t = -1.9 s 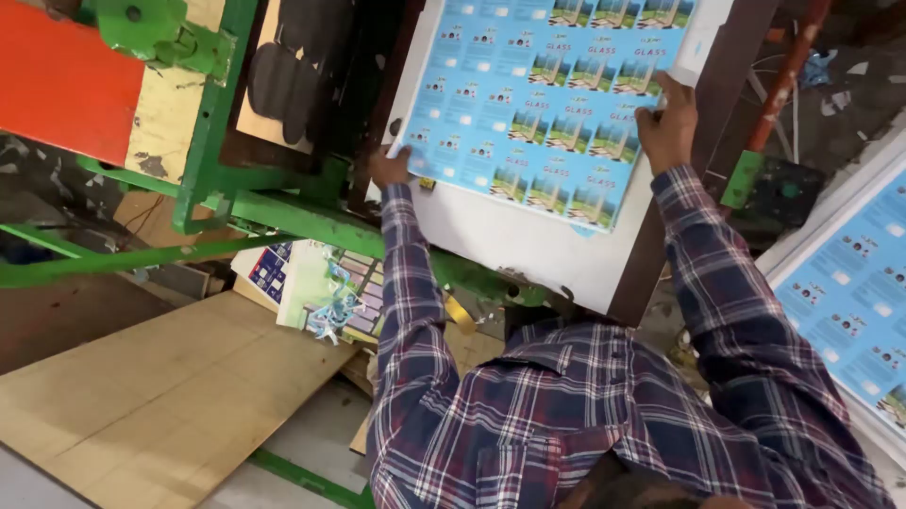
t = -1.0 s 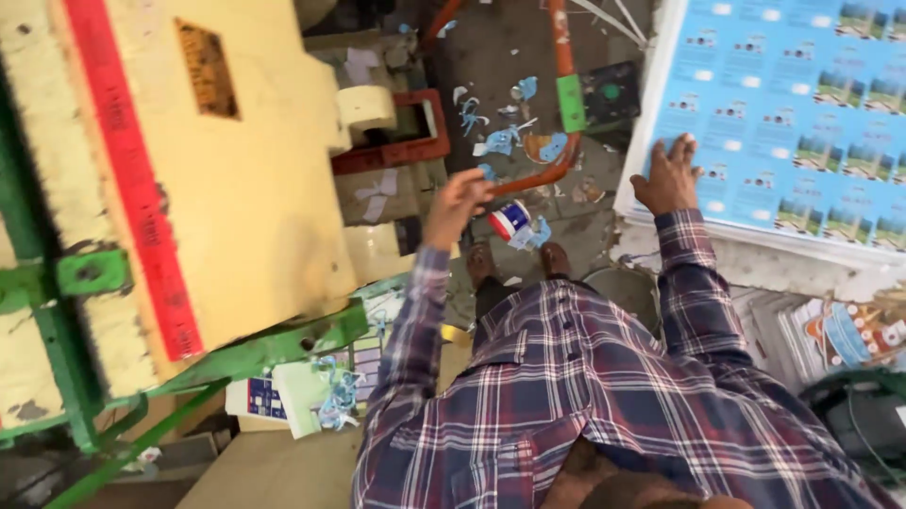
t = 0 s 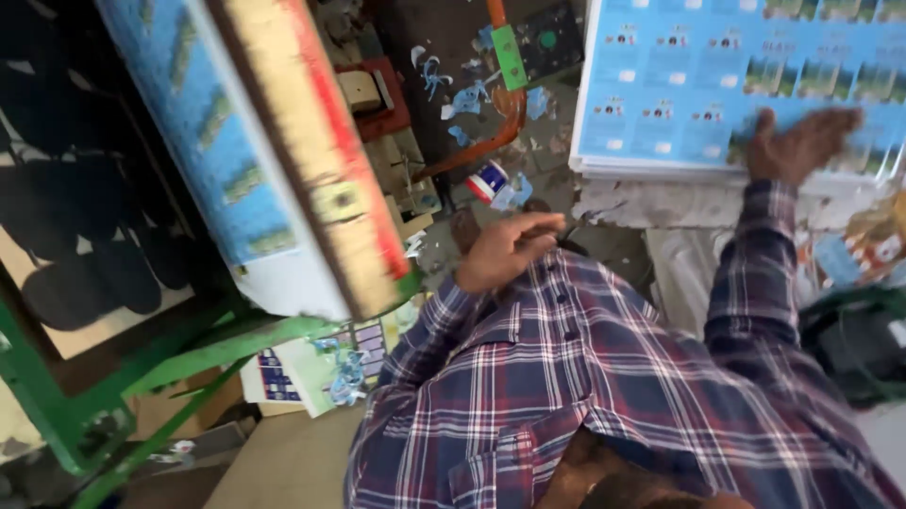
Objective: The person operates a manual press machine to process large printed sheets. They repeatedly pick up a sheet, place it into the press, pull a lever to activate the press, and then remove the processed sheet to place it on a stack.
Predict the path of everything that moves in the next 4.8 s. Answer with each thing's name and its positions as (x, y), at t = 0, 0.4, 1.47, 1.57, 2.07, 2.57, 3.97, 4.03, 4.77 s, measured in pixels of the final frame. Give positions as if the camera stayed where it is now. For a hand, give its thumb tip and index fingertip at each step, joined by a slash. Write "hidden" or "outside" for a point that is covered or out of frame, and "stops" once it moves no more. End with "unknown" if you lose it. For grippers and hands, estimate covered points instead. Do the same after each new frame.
blue printed sheet: (743, 78) (743, 78) (771, 107) (763, 100) (465, 150) (241, 123) hidden hidden hidden
blue printed sheet: hidden hidden hidden hidden (772, 58) (772, 58) (747, 81) (739, 81) (339, 160)
left hand: (553, 243)/(559, 217) (567, 267)/(582, 241) (640, 118)/(637, 109) (648, 108)/(644, 83) (323, 221)/(330, 187) (193, 168)/(186, 177) (594, 132)/(592, 111) (600, 122)/(593, 84) (136, 250)/(98, 228)
right hand: (766, 108)/(842, 105) (592, 139)/(654, 89) (683, 121)/(689, 110) (729, 110)/(739, 94) (668, 118)/(684, 65) outside (626, 119)/(632, 99) (662, 112)/(668, 91) (447, 67)/(428, 17)

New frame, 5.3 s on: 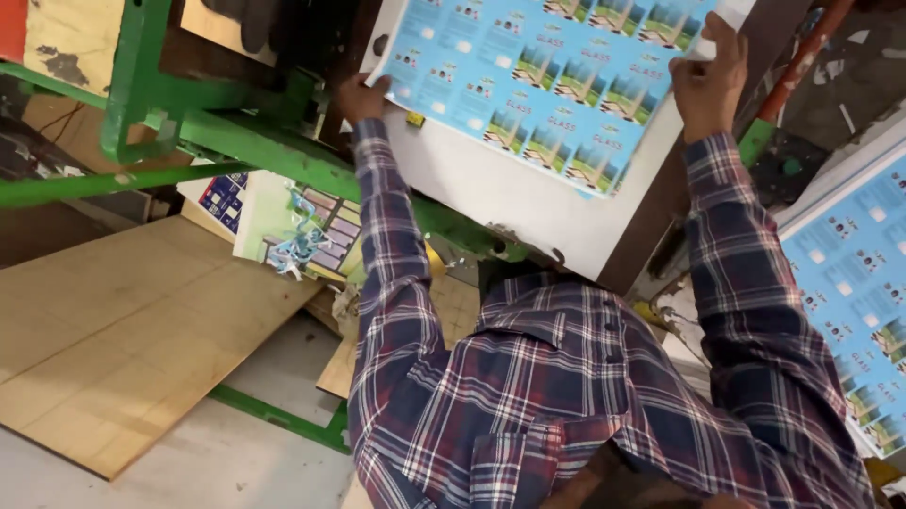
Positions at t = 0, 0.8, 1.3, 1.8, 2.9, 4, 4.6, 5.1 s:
blue printed sheet: (531, 78) hidden hidden (507, 119) hidden hidden hidden hidden
blue printed sheet: (854, 297) (854, 297) outside (800, 282) (439, 52) hidden hidden hidden
blue printed sheet: hidden hidden hidden outside outside outside (904, 358) outside
left hand: (390, 77)/(374, 74) (633, 205)/(642, 196) (795, 304)/(798, 287) (610, 266)/(636, 235) (369, 150)/(354, 114) (781, 312)/(790, 261) (710, 395)/(732, 386) (722, 406)/(746, 398)
right hand: (692, 52)/(718, 16) (759, 294)/(800, 282) (840, 309)/(845, 289) (866, 363)/outside (748, 267)/(818, 256) (863, 392)/(893, 392) (731, 300)/(788, 306) (771, 324)/(782, 329)

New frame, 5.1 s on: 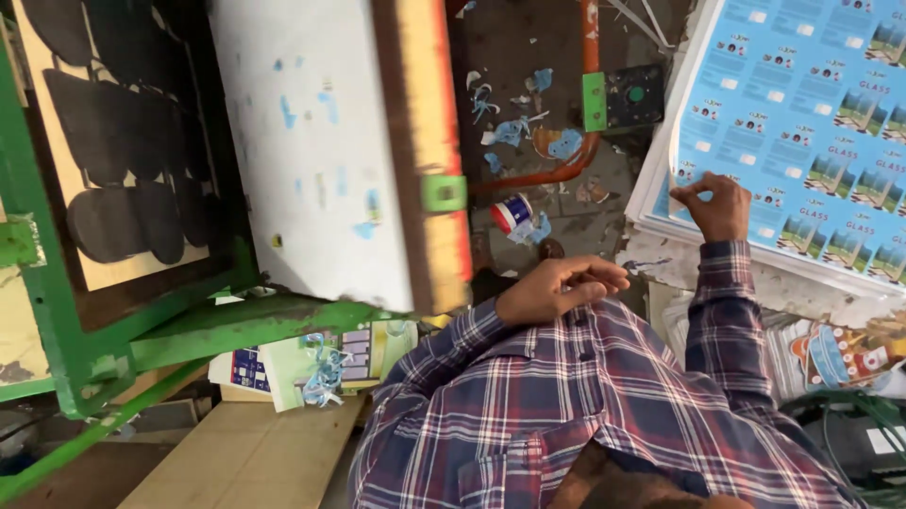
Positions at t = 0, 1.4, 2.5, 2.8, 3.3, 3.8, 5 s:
blue printed sheet: (796, 134) (577, 154) (154, 157) (154, 157) (154, 157) (154, 157) hidden
blue printed sheet: hidden hidden (774, 142) (774, 142) (781, 138) (546, 184) (130, 193)
left hand: (602, 291)/(623, 272) (478, 208)/(492, 170) (199, 237)/(177, 222) (483, 217)/(494, 199) (669, 162)/(665, 139) (401, 259)/(401, 225) (157, 276)/(142, 265)

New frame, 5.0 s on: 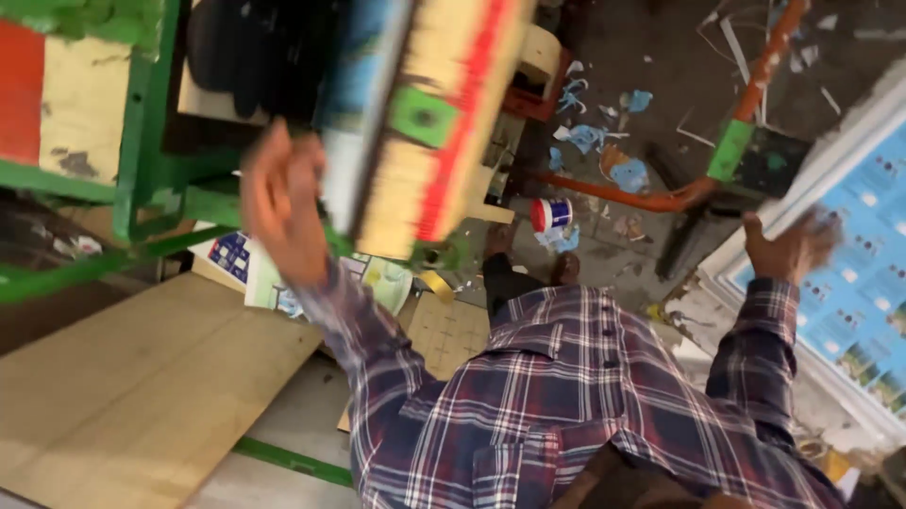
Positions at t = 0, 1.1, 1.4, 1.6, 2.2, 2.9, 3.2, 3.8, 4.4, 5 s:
blue printed sheet: (847, 269) (847, 269) (847, 269) (847, 269) (840, 273) outside outside (544, 99) (490, 97) hidden
left hand: (307, 160)/(290, 141) (749, 309)/(745, 299) (731, 382)/(745, 368) (690, 374)/(709, 358) (623, 373)/(645, 363) (782, 259)/(776, 239) (827, 289)/(885, 220) (361, 112)/(357, 97) (336, 130)/(316, 122) (612, 248)/(626, 231)
right hand: (743, 220)/(812, 205) (797, 280)/(847, 269) (722, 256)/(764, 256) (717, 261)/(746, 260) (763, 287)/(778, 280) (840, 268)/(828, 265) outside (694, 56)/(711, 3) (689, 147)/(706, 121) (741, 278)/(798, 260)

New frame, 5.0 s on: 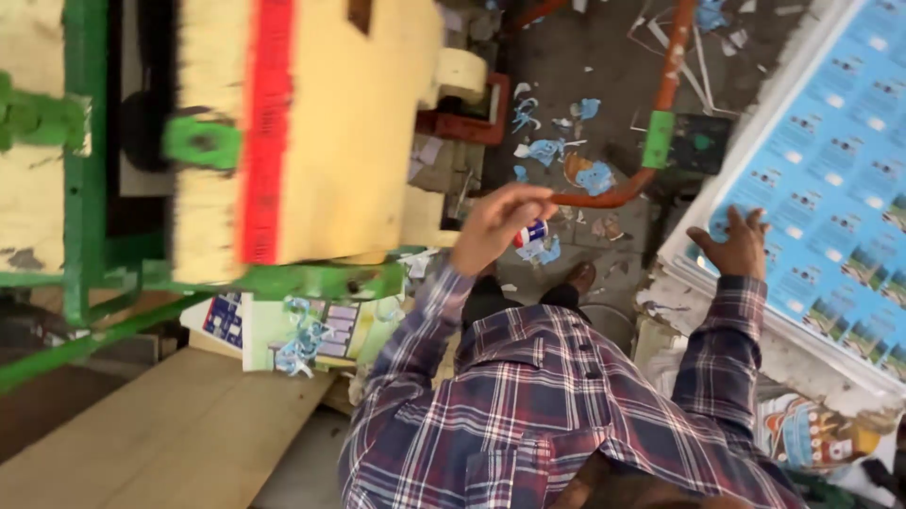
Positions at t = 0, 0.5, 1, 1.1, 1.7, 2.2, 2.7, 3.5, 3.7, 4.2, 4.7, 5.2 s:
blue printed sheet: (828, 191) (890, 170) (700, 193) (623, 178) (430, 86) (278, 121) (278, 121) (278, 121) (278, 121) hidden hidden hidden
blue printed sheet: hidden hidden (845, 298) (845, 298) (845, 298) (845, 298) outside (399, 285) (304, 181) (406, 82) hidden hidden
blue printed sheet: hidden hidden hidden hidden hidden hidden hidden (804, 209) (804, 209) (804, 209) (804, 209) (893, 173)
left hand: (535, 208)/(547, 192) (733, 216)/(726, 200) (534, 251)/(554, 222) (473, 233)/(481, 200) (312, 134)/(299, 137) (276, 240)/(288, 249) (664, 209)/(673, 208) (403, 222)/(409, 196) (289, 153)/(294, 143) (295, 129)/(279, 129) (423, 240)/(434, 220) (725, 222)/(721, 223)
right hand: (687, 232)/(737, 205) (779, 204)/(770, 201) (875, 224)/(889, 182) (802, 190)/(813, 142) (550, 39)/(545, 11) (674, 209)/(745, 188) (719, 204)/(729, 207) (777, 154)/(801, 109) (629, 42)/outside (577, 45)/(587, 11) (697, 220)/(768, 193) (746, 214)/(750, 203)

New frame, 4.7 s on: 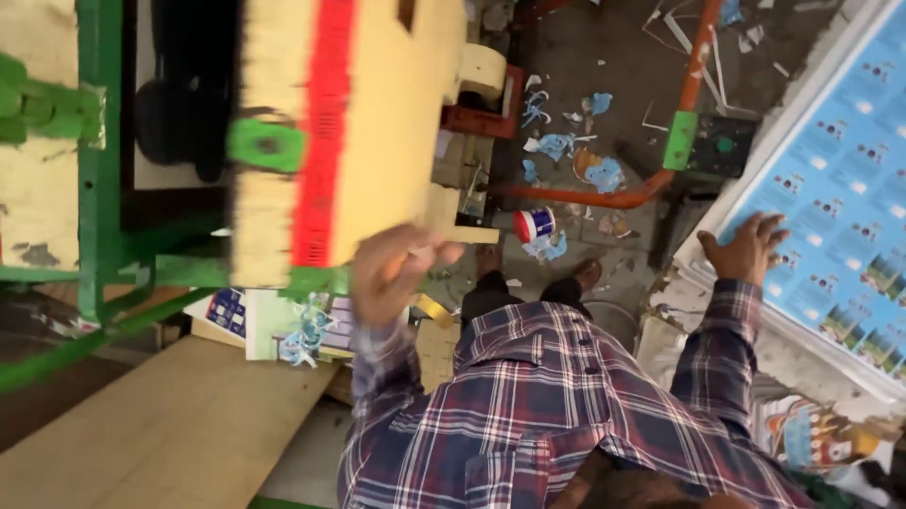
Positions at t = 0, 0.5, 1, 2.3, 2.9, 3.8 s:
blue printed sheet: (835, 212) (897, 204) (706, 223) (251, 114) stops
blue printed sheet: hidden hidden (865, 278) (865, 278) (899, 205) (577, 140)
left hand: (427, 253)/(438, 233) (726, 240)/(722, 239) (549, 268)/(570, 241) (331, 274)/(330, 247) (697, 236)/(704, 234) (396, 149)/(400, 129)
right hand: (699, 236)/(771, 213) (748, 233)/(753, 222) (809, 270)/(834, 242) (694, 219)/(770, 199) (721, 223)/(738, 224) (748, 115)/(767, 71)

